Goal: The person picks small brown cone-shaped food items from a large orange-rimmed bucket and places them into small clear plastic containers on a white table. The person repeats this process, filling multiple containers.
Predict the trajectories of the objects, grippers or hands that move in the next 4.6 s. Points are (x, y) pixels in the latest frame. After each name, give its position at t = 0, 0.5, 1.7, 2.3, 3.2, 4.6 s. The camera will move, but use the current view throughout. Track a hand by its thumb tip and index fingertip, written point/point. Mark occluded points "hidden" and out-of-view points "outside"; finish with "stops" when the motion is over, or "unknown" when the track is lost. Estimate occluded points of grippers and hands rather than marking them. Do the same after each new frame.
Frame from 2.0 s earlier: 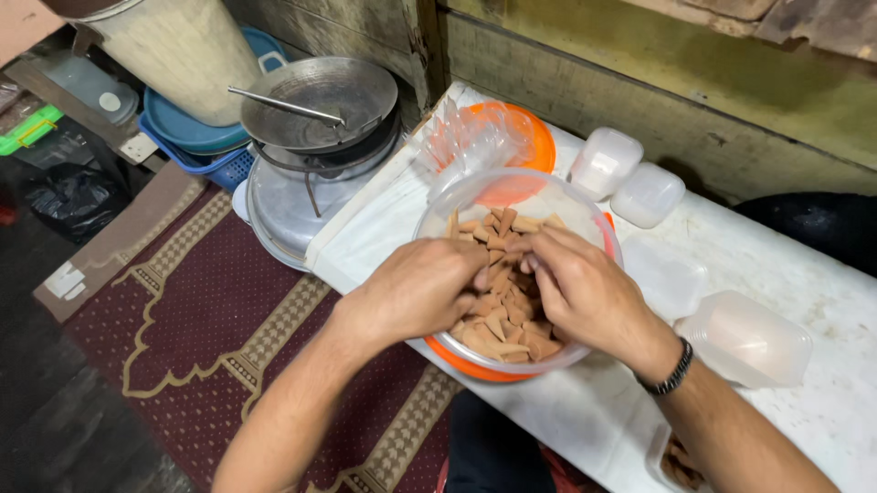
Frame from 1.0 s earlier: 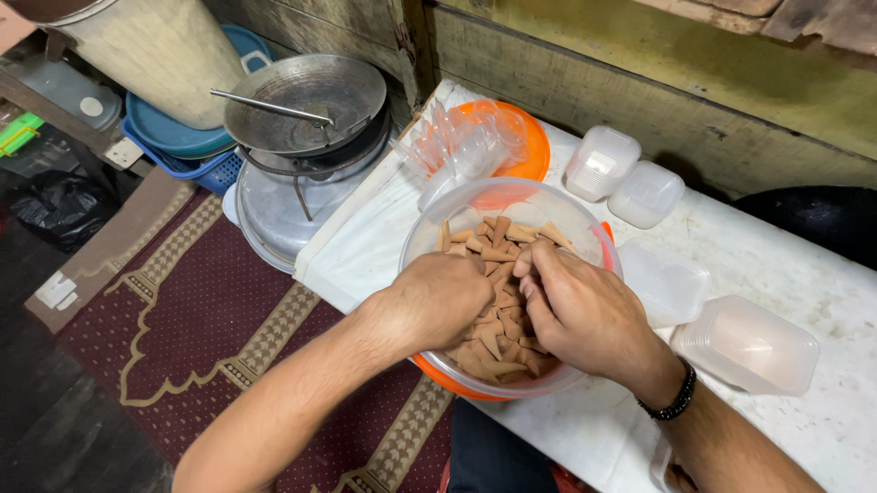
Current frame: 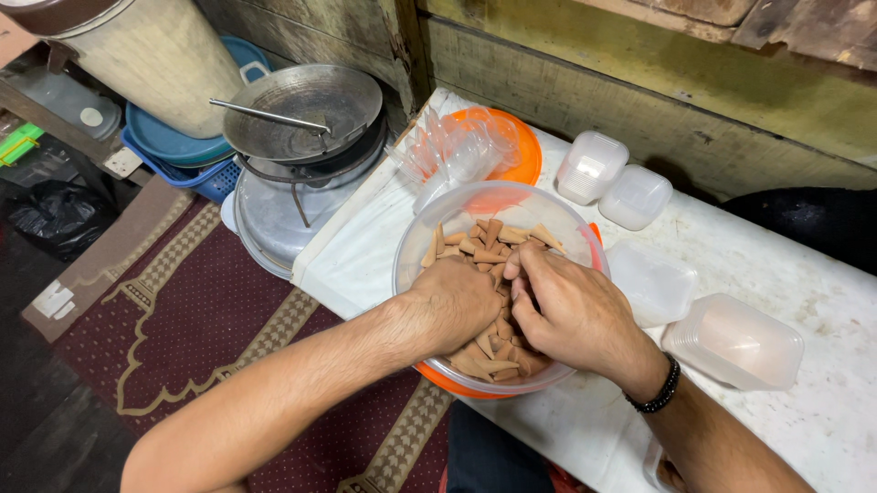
left hand: (464, 311)/(471, 309) (471, 290)/(459, 267) (474, 280)/(467, 267) (464, 240)/(461, 228) (483, 270)/(488, 262) (534, 365)/(511, 357)
right hand: (523, 299)/(524, 284) (526, 295)/(520, 281) (516, 306)/(517, 262) (516, 287)/(526, 247) (549, 256)/(558, 213) (544, 260)/(554, 219)

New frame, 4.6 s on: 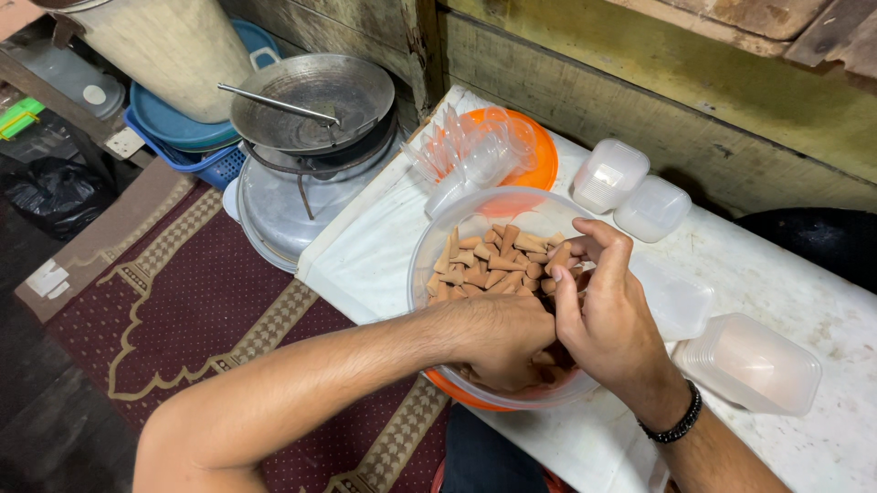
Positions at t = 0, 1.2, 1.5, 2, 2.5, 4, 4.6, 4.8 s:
left hand: (550, 379)/(526, 369) (521, 318)/(527, 317) (520, 303)/(523, 305) (479, 271)/(485, 263) (490, 267)/(483, 268) (491, 276)/(486, 270) stops
right hand: (566, 272)/(579, 230) (563, 273)/(578, 230) (563, 273)/(577, 230) (534, 293)/(551, 238) (510, 351)/(498, 358) (515, 382)/(514, 385) (520, 379)/(512, 381) (534, 350)/(523, 350)

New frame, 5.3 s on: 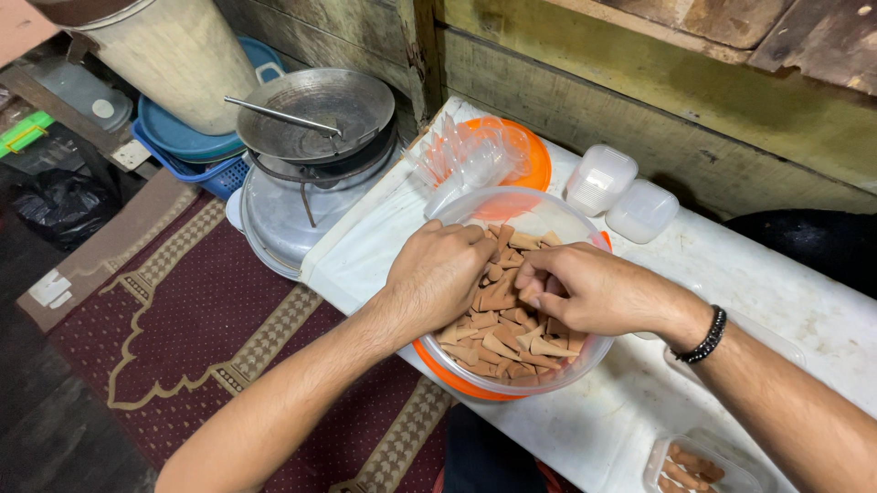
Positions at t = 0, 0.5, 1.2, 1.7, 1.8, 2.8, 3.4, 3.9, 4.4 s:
small brown cone: hidden hidden hidden hidden hidden hidden hidden (699, 360) outside
left hand: (487, 268)/(484, 262) (487, 261)/(481, 261) (487, 263)/(483, 262) (487, 265)/(483, 261) (488, 264)/(483, 260) (487, 265)/(483, 259) (489, 265)/(485, 259) (543, 287)/(552, 281) (726, 443)/(743, 444)
right hand: (532, 304)/(533, 301) (543, 305)/(539, 297) (553, 324)/(560, 313) (542, 322)/(538, 313) (524, 300)/(519, 287) (571, 297)/(571, 295) (552, 295)/(549, 295) (688, 374)/(685, 344) outside

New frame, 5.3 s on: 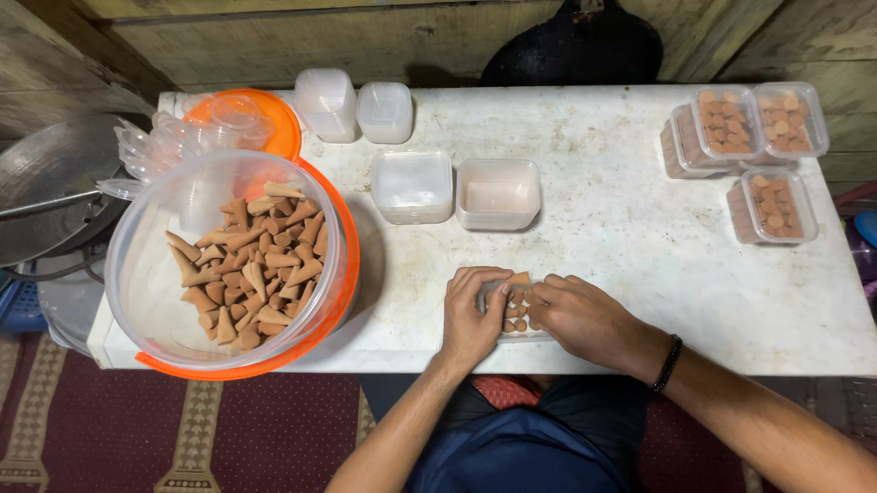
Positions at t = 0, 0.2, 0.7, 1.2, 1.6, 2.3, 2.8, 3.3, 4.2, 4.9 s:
small brown cone: (518, 279) (518, 278) (517, 278) (516, 278) (515, 277) (515, 283) (490, 279) (255, 263) hidden hidden
left hand: (505, 283)/(511, 276) (505, 283)/(510, 276) (505, 284)/(509, 276) (505, 284)/(509, 276) (501, 284)/(505, 275) (502, 287)/(502, 277) (479, 288)/(474, 273) (175, 290)/(191, 271) (283, 259)/(282, 242) (478, 309)/(480, 301)
right hand: (540, 321)/(542, 326) (539, 323)/(542, 327) (540, 320)/(542, 326) (540, 330)/(541, 330) (564, 292)/(555, 279) (535, 293)/(522, 279) (505, 290)/(492, 273) (272, 263)/(267, 254) (298, 229)/(292, 227) (507, 275)/(495, 269)

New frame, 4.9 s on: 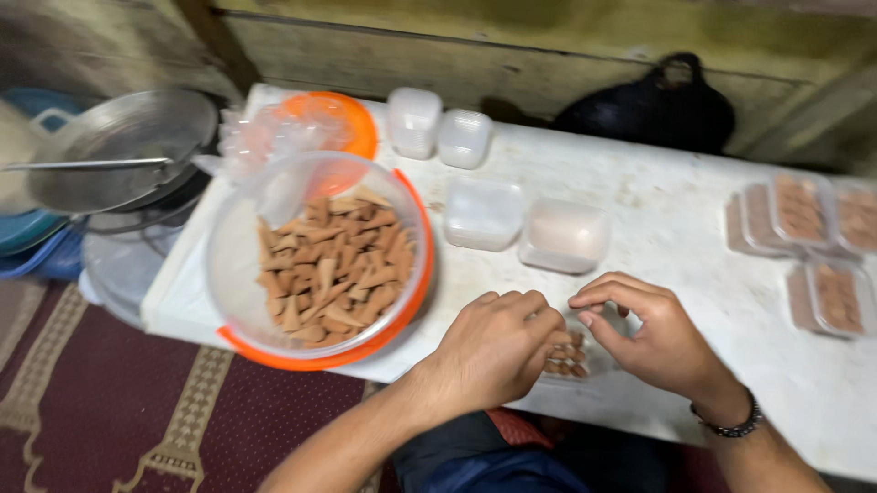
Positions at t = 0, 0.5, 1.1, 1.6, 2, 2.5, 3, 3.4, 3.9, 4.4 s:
left hand: (550, 343)/(553, 335) (603, 348)/(604, 343) (574, 352)/(569, 310) (578, 393)/(583, 314) (578, 393)/(582, 314) (578, 391)/(583, 314) (578, 399)/(584, 316) (593, 395)/(588, 314) (391, 261)/(392, 244) (367, 233)/(370, 230)
right hand: (582, 314)/(570, 306) (610, 355)/(620, 338) (618, 348)/(610, 339) (600, 353)/(602, 359) (600, 350)/(603, 355) (601, 344)/(606, 352) (603, 353)/(604, 347) (606, 336)/(612, 337) (440, 266)/(431, 266) (396, 253)/(381, 256)

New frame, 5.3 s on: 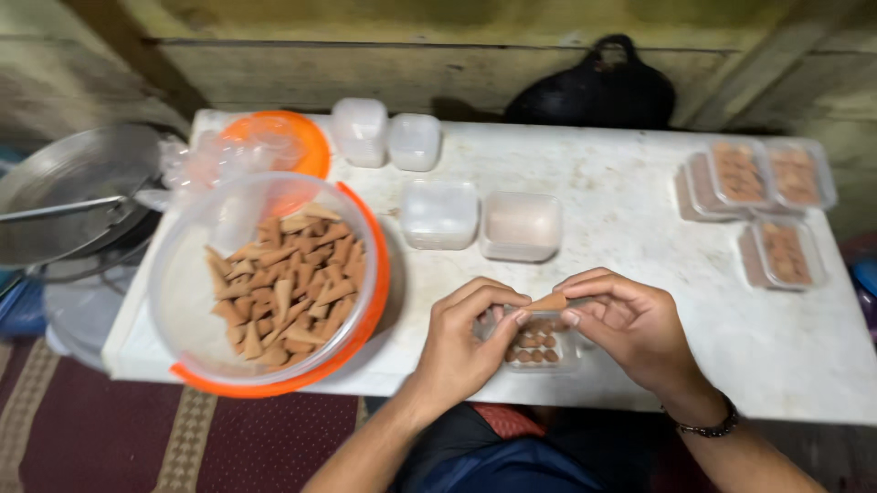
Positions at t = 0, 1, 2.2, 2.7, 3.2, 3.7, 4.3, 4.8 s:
small brown cone: (548, 303) (565, 323) (565, 323) hidden hidden hidden hidden hidden
left hand: (525, 311)/(532, 302) (556, 391)/(554, 312) (556, 389)/(552, 315) (544, 374)/(534, 303) (371, 344)/(359, 301) (256, 272)/(266, 246) (279, 261)/(278, 243) (331, 270)/(335, 245)
right hand: (568, 316)/(563, 296) (568, 346)/(573, 349) (568, 346)/(569, 335) (560, 331)/(562, 320) (380, 271)/(370, 268) (305, 226)/(276, 225) (303, 230)/(276, 227) (395, 248)/(385, 238)

